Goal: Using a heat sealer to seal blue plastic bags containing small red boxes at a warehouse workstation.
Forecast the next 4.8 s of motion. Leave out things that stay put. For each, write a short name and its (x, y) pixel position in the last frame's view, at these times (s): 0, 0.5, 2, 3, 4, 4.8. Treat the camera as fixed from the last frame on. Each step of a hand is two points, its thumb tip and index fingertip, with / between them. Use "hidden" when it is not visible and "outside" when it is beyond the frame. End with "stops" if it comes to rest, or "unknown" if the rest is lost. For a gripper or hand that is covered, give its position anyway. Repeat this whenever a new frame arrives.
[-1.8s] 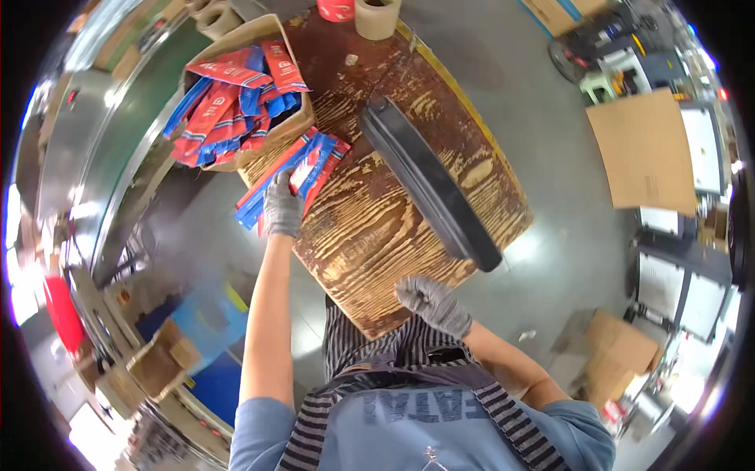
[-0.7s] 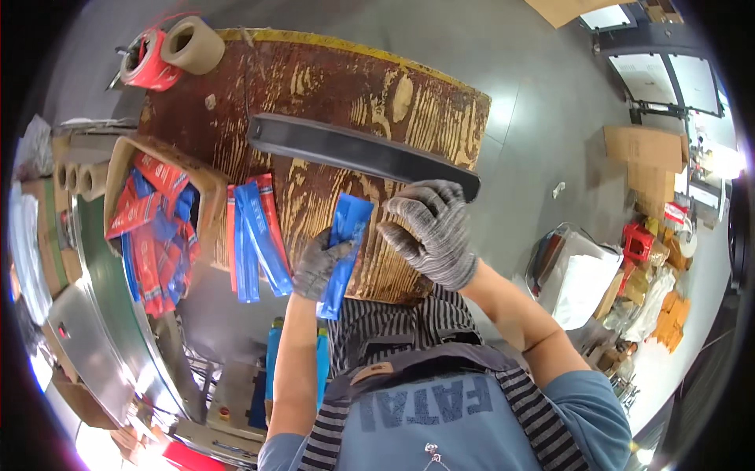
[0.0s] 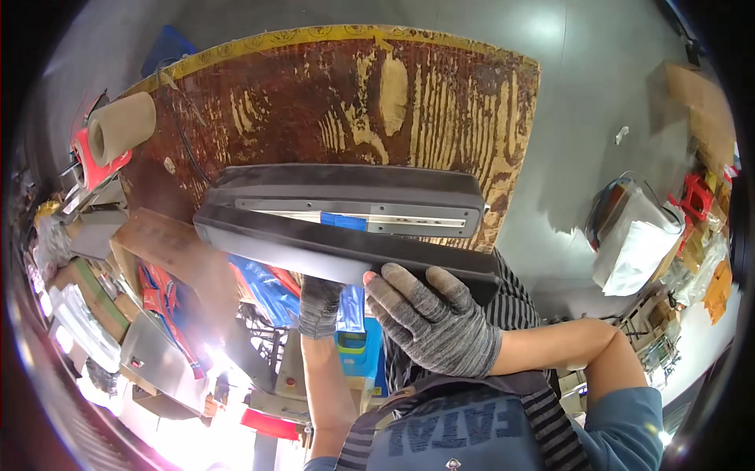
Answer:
black heat sealer: (344, 241) (344, 243) (323, 200) (329, 203) (324, 195) (323, 189)
blue and red plastic bag: (350, 294) (351, 301) (342, 286) (342, 286) (354, 259) (353, 254)
blue and red plastic bag: (269, 288) (269, 288) (380, 296) (372, 308) (364, 329) (371, 341)
left hand: (313, 263)/(312, 243) (341, 279)/(339, 257) (405, 298)/(387, 269) (346, 274)/(346, 269) (375, 257)/(332, 251) (373, 251)/(331, 244)
right hand: (393, 322)/(378, 302) (391, 316)/(376, 295) (381, 284)/(378, 256) (386, 272)/(374, 257) (386, 262)/(391, 260) (384, 256)/(375, 245)

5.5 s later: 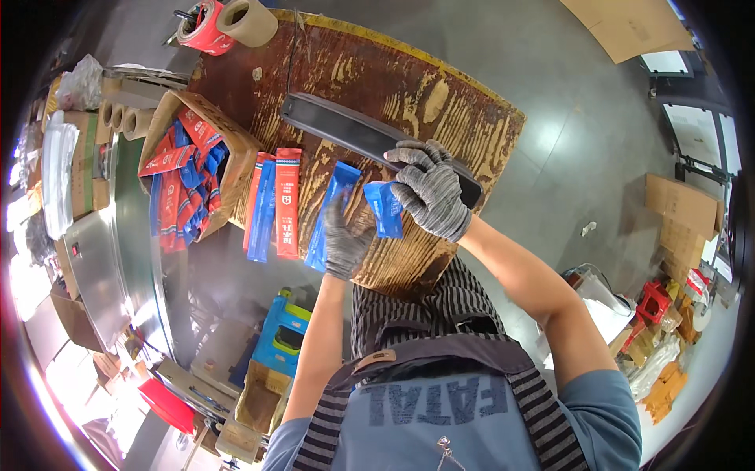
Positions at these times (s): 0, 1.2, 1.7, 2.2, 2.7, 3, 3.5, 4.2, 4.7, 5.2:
black heat sealer: (377, 139) (383, 159) (374, 153) (369, 140) (372, 139) (380, 141) (377, 142) (371, 140) (370, 139) (376, 138)
blue and red plastic bag: (385, 208) (387, 198) (389, 184) (380, 177) (380, 177) (380, 177) (380, 177) (375, 193) (379, 191) (337, 194)
blue and red plastic bag: (288, 203) (288, 203) (288, 203) (285, 188) (369, 228) (399, 210) (408, 201) (401, 198) (400, 196) (408, 181)
left hand: (366, 220)/(338, 195) (355, 217)/(350, 202) (370, 217)/(360, 194) (299, 198)/(266, 178) (370, 252)/(369, 229) (396, 243)/(395, 221) (396, 206)/(395, 202) (381, 214)/(353, 182) (386, 208)/(363, 177) (365, 224)/(339, 194)
right hand: (397, 191)/(402, 183) (401, 222)/(396, 204) (403, 216)/(405, 200) (406, 214)/(415, 193) (406, 210)/(412, 189) (411, 206)/(418, 193) (414, 207)/(414, 193) (416, 205)/(420, 199) stops

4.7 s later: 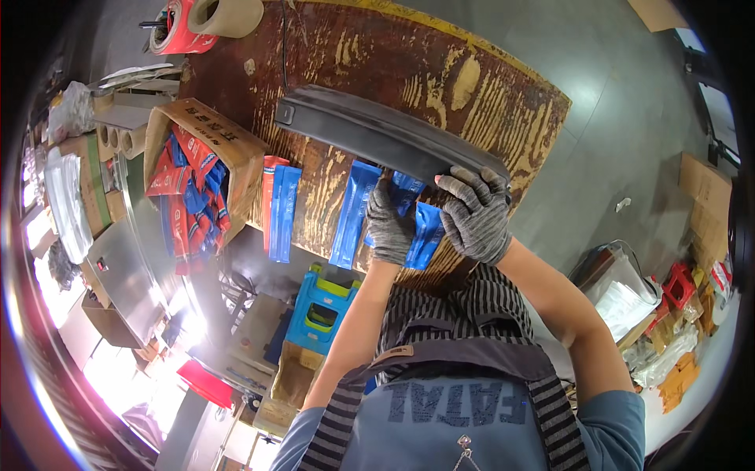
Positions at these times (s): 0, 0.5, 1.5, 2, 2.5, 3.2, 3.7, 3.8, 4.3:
black heat sealer: (389, 137) (397, 139) (407, 160) (399, 157) (385, 139) (395, 143) stops
blue and red plastic bag: (403, 194) (356, 202) (354, 209) stops
blue and red plastic bag: (425, 235) (431, 235) (399, 239) (403, 234) (359, 204) stops
blue and red plastic bag: (283, 213) (283, 213) (283, 213) (283, 213) (283, 202) (416, 237) (434, 230) stops
left hand: (413, 204)/(386, 173) (390, 226)/(360, 196) (390, 222)/(390, 211) (400, 214)/(397, 198) (295, 196)/(265, 193) (428, 245)/(425, 227) (427, 223)/(426, 216) stops
right hand: (447, 215)/(453, 209) (448, 223)/(454, 213) (429, 251)/(431, 230) (429, 236)/(431, 212) (432, 229)/(440, 198) (434, 233)/(443, 204) (444, 225)/(440, 206) stops

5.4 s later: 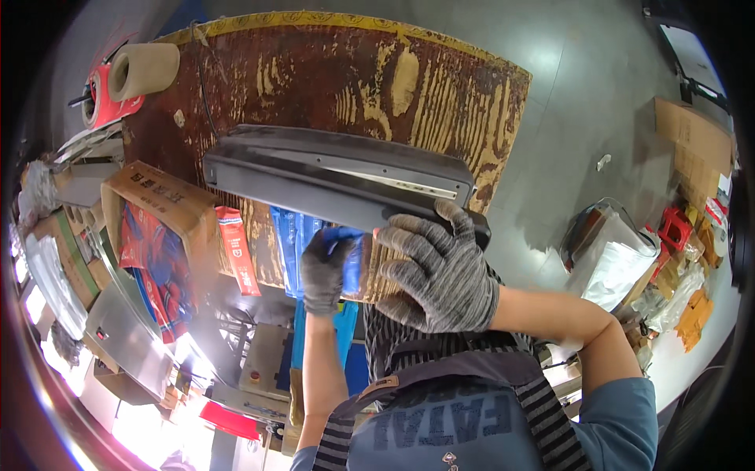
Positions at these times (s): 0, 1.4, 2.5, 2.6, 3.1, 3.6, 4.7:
black heat sealer: (342, 188) (335, 168) (340, 166) (342, 165) (338, 165) (338, 164) (338, 210)
blue and red plastic bag: (348, 259) (352, 241) stops
blue and red plastic bag: (237, 251) (237, 246) (391, 272) (393, 273) (393, 269) (391, 268) (362, 273)
left hand: (349, 239)/(345, 228) (247, 225)/(224, 222) (381, 260)/(378, 249) (384, 256)/(380, 246) (392, 248)/(388, 242) (393, 252)/(388, 242) (318, 226)/(321, 208)
right hand: (389, 301)/(395, 271) (398, 270)/(404, 242) (406, 253)/(400, 238) (406, 254)/(398, 236) (403, 245)/(402, 238) (406, 246)/(401, 236) (408, 303)/(400, 288)

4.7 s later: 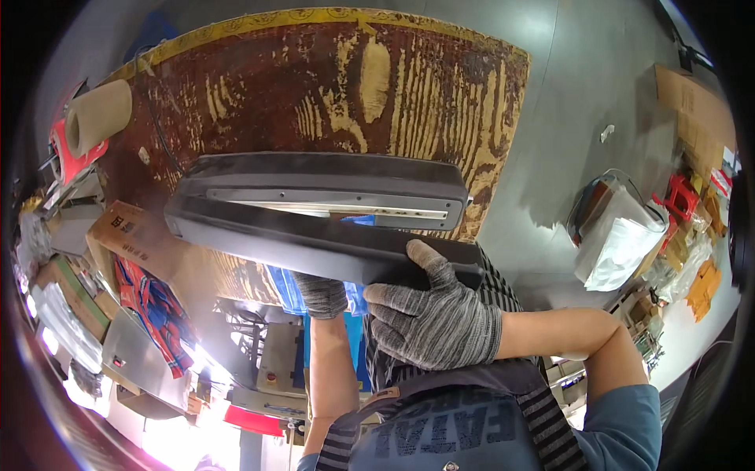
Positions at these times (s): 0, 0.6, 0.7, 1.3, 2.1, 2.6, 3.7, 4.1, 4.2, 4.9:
black heat sealer: (321, 232) (325, 243) (325, 243) (321, 245) (311, 212) (304, 165) (315, 170) (314, 177) stops
blue and red plastic bag: (355, 292) (362, 304) (361, 311) (338, 323) (348, 297) (341, 233) stops
left hand: (304, 247)/(305, 226) (336, 270)/(331, 256) (341, 278)/(335, 259) (321, 287)/(308, 269) (350, 259)/(338, 236) (175, 339)/(166, 334) (371, 282)/(368, 257) (370, 268)/(365, 259) (370, 267)/(366, 259) (359, 239)/(316, 223)
right hand: (399, 339)/(389, 323) (377, 311)/(365, 291) (375, 310)/(364, 288) (381, 367)/(347, 344) (380, 301)/(364, 289) (389, 261)/(384, 236) (381, 270)/(379, 250) (385, 270)/(374, 257) (385, 272)/(373, 259) (383, 271)/(378, 264)

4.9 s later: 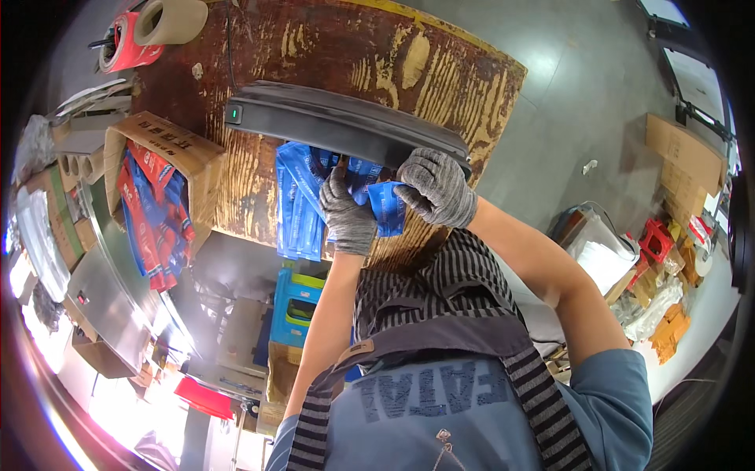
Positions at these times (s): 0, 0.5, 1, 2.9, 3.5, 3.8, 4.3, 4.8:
blue and red plastic bag: (362, 177) (362, 174) (328, 164) hidden hidden hidden hidden hidden
blue and red plastic bag: (387, 208) (386, 210) (386, 208) (360, 188) stops
blue and red plastic bag: hidden hidden hidden hidden (133, 218) (347, 247) (389, 209) (389, 220)
left hand: (370, 186)/(340, 161) (370, 180)/(341, 160) (335, 220)/(302, 184) (349, 198)/(336, 170) (145, 195)/(133, 184) (343, 225)/(336, 214) (400, 199)/(399, 184) (390, 195)/(388, 189)
right hand: (399, 192)/(402, 178) (400, 194)/(401, 181) (400, 208)/(403, 190) (407, 206)/(409, 191) (410, 201)/(419, 186) (405, 204)/(407, 185) (410, 191)/(413, 181) (409, 187)/(416, 182)

